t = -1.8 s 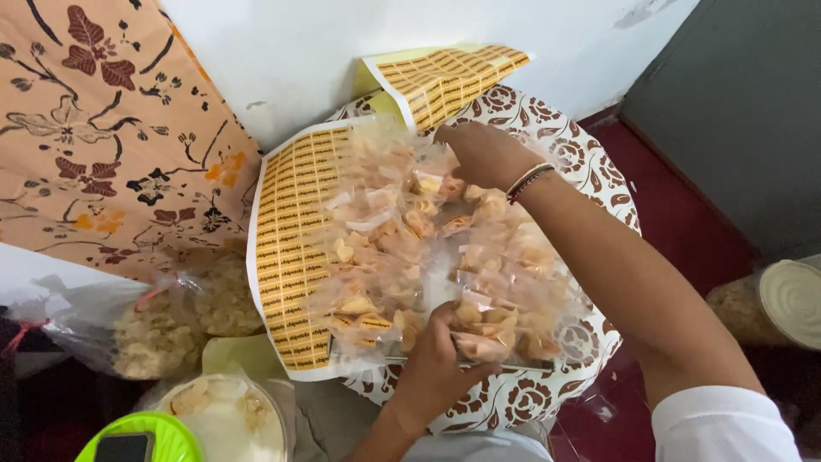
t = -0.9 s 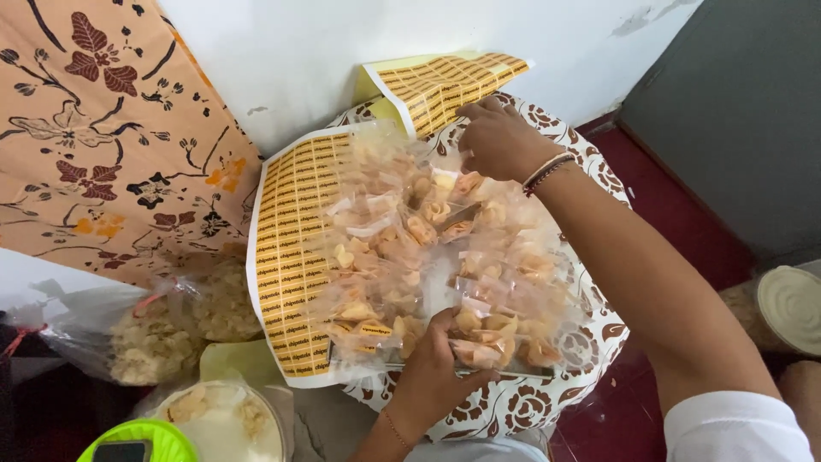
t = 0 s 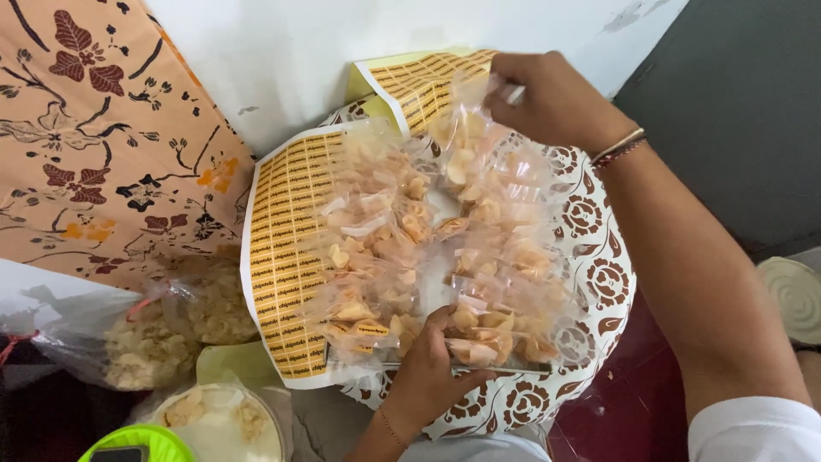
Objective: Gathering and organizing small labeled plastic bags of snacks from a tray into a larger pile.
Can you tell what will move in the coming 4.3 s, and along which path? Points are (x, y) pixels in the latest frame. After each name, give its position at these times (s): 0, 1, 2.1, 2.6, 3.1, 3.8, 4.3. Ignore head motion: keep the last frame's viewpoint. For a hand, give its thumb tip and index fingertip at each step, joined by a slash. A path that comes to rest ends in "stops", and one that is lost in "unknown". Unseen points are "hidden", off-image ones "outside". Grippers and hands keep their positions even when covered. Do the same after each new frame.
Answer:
bunch of small clear snack bags: (462, 128) (564, 292) (520, 369) (499, 351) (487, 334) stops
left hand: (492, 375)/(455, 317) (486, 363)/(467, 328) (482, 347)/(467, 318) (471, 363)/(458, 306) (496, 369)/(455, 302) (471, 360)/(453, 305) (498, 368)/(442, 304)
right hand: (486, 103)/(500, 106) (612, 267)/(646, 274) (536, 351)/(544, 349) (509, 335)/(513, 320) (503, 342)/(524, 312) (518, 350)/(537, 345) (537, 362)/(540, 360)

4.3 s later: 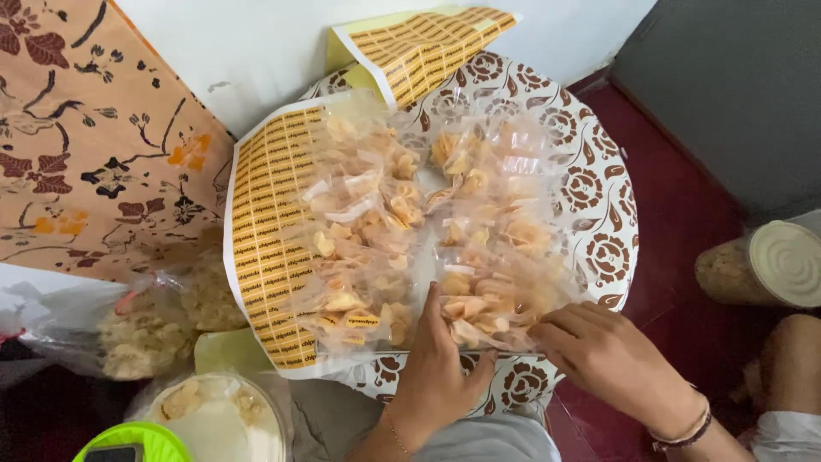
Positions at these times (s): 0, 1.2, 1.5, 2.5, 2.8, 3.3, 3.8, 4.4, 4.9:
bunch of small clear snack bags: (485, 318) (474, 338) stops
small clear bag of orange chips: (440, 199) (440, 199) (440, 196) (522, 367) (592, 361) (557, 234) (430, 83) (432, 142) (430, 115)
left hand: (496, 350)/(436, 285) (459, 331)/(446, 289) (450, 330)/(437, 288) (413, 301)/(425, 248) (420, 276)/(431, 232) (424, 263)/(437, 219) (421, 273)/(449, 225) (433, 278)/(453, 230) (432, 276)/(448, 228)
right hand: (536, 342)/(539, 340) (466, 178)/(458, 186) (449, 191)/(455, 185) (567, 307)/(544, 307) (595, 316)/(565, 295) (588, 208)/(594, 166) (445, 64)/(434, 20) (434, 122)/(446, 119) (443, 67)/(438, 72)

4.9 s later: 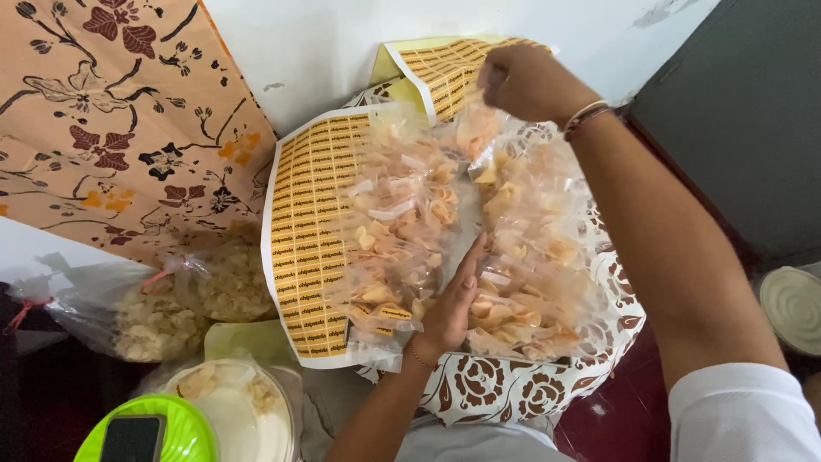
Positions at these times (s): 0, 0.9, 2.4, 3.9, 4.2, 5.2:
small clear bag of orange chips: (476, 131) (490, 144) (518, 159) (498, 142) (489, 147) (496, 160)
left hand: (468, 277)/(483, 236) (462, 274)/(478, 234) (463, 279)/(476, 240) (497, 139)/(472, 138) (466, 160)/(460, 139) (488, 196)/(473, 170)
right hand: (491, 90)/(485, 93) (484, 144)/(483, 115) (528, 139)/(533, 133) (445, 80)/(492, 95) (479, 126)/(479, 98) (484, 152)/(485, 103)

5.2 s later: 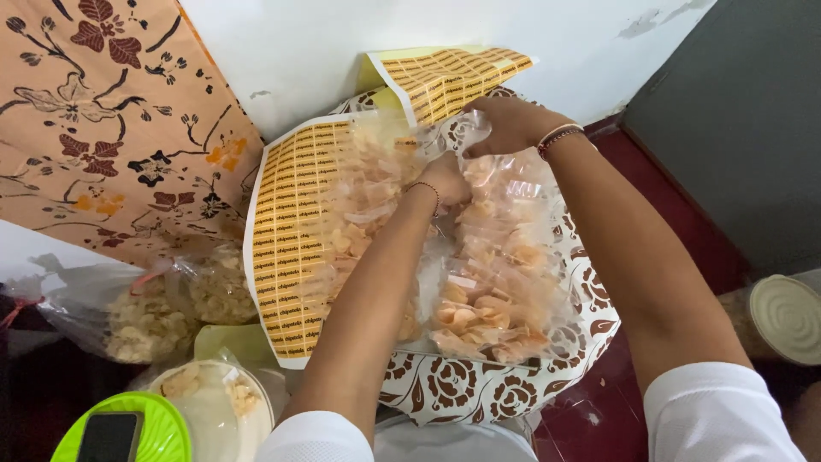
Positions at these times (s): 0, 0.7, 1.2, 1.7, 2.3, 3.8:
left hand: (469, 199)/(456, 173) (460, 188)/(455, 142) (472, 192)/(460, 147) (465, 200)/(461, 143) (461, 204)/(469, 148) (463, 193)/(463, 163)
right hand: (465, 155)/(467, 108) (483, 175)/(466, 126) (487, 148)/(479, 132) (493, 147)/(476, 139) (484, 174)/(479, 150) (502, 126)/(504, 111)

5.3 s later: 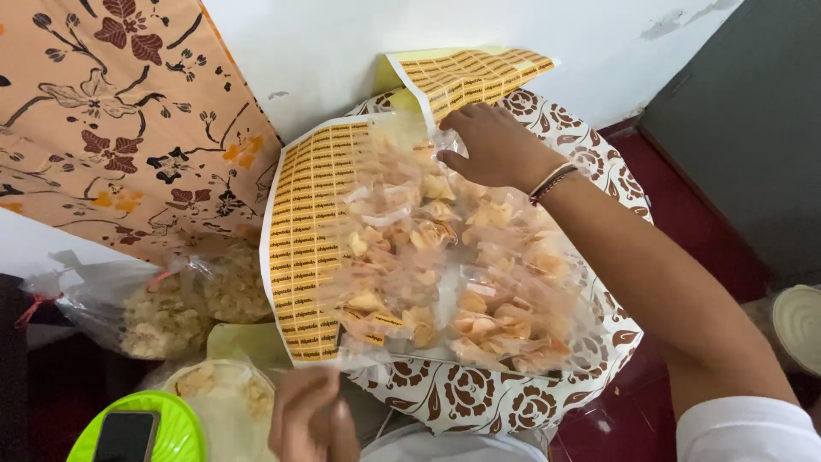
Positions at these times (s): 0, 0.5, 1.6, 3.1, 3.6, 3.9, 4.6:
small clear bag of yellow chips: (439, 177) (434, 182) (444, 185) (448, 191) (453, 191) (453, 195) (443, 197)
left hand: (341, 400)/(337, 374) (366, 417)/(331, 414) (370, 365)/(308, 341) (389, 363)/(311, 332) (390, 362)/(314, 329) (390, 363)/(313, 330) (396, 365)/(316, 327)
right hand: (440, 156)/(446, 129) (446, 176)/(450, 178) (452, 205)/(442, 171) (467, 188)/(449, 185) (465, 212)/(479, 199) (444, 202)/(462, 181) (463, 156)/(469, 165)

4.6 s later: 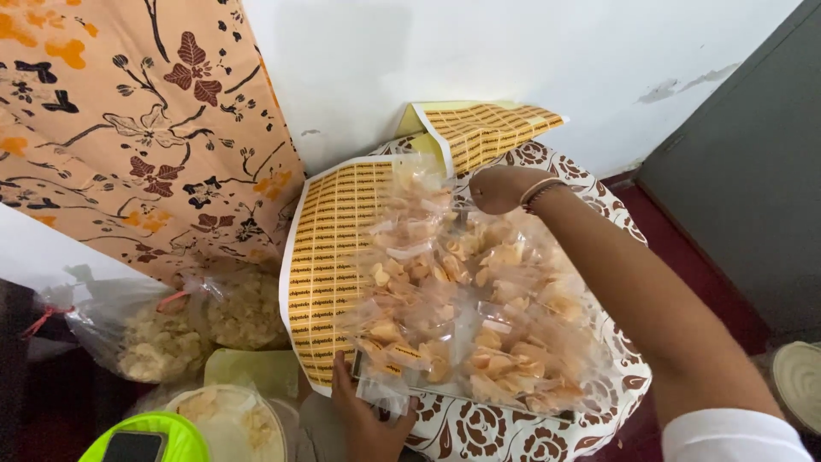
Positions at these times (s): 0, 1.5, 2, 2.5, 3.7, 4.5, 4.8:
small clear bag of yellow chips: (467, 234) (462, 233) (444, 245) (468, 248) (464, 240) stops
left hand: (414, 396)/(338, 353) (416, 391)/(344, 351) (409, 420)/(347, 400) (491, 429)/(436, 360) (474, 303)/(478, 271) (469, 285)/(453, 261) (462, 270)/(444, 240)
right hand: (488, 197)/(494, 205) (461, 222)/(455, 193) (437, 263)/(458, 247) (483, 226)/(466, 234) (476, 224)/(475, 202) (474, 247)/(470, 226) (484, 241)/(476, 210)

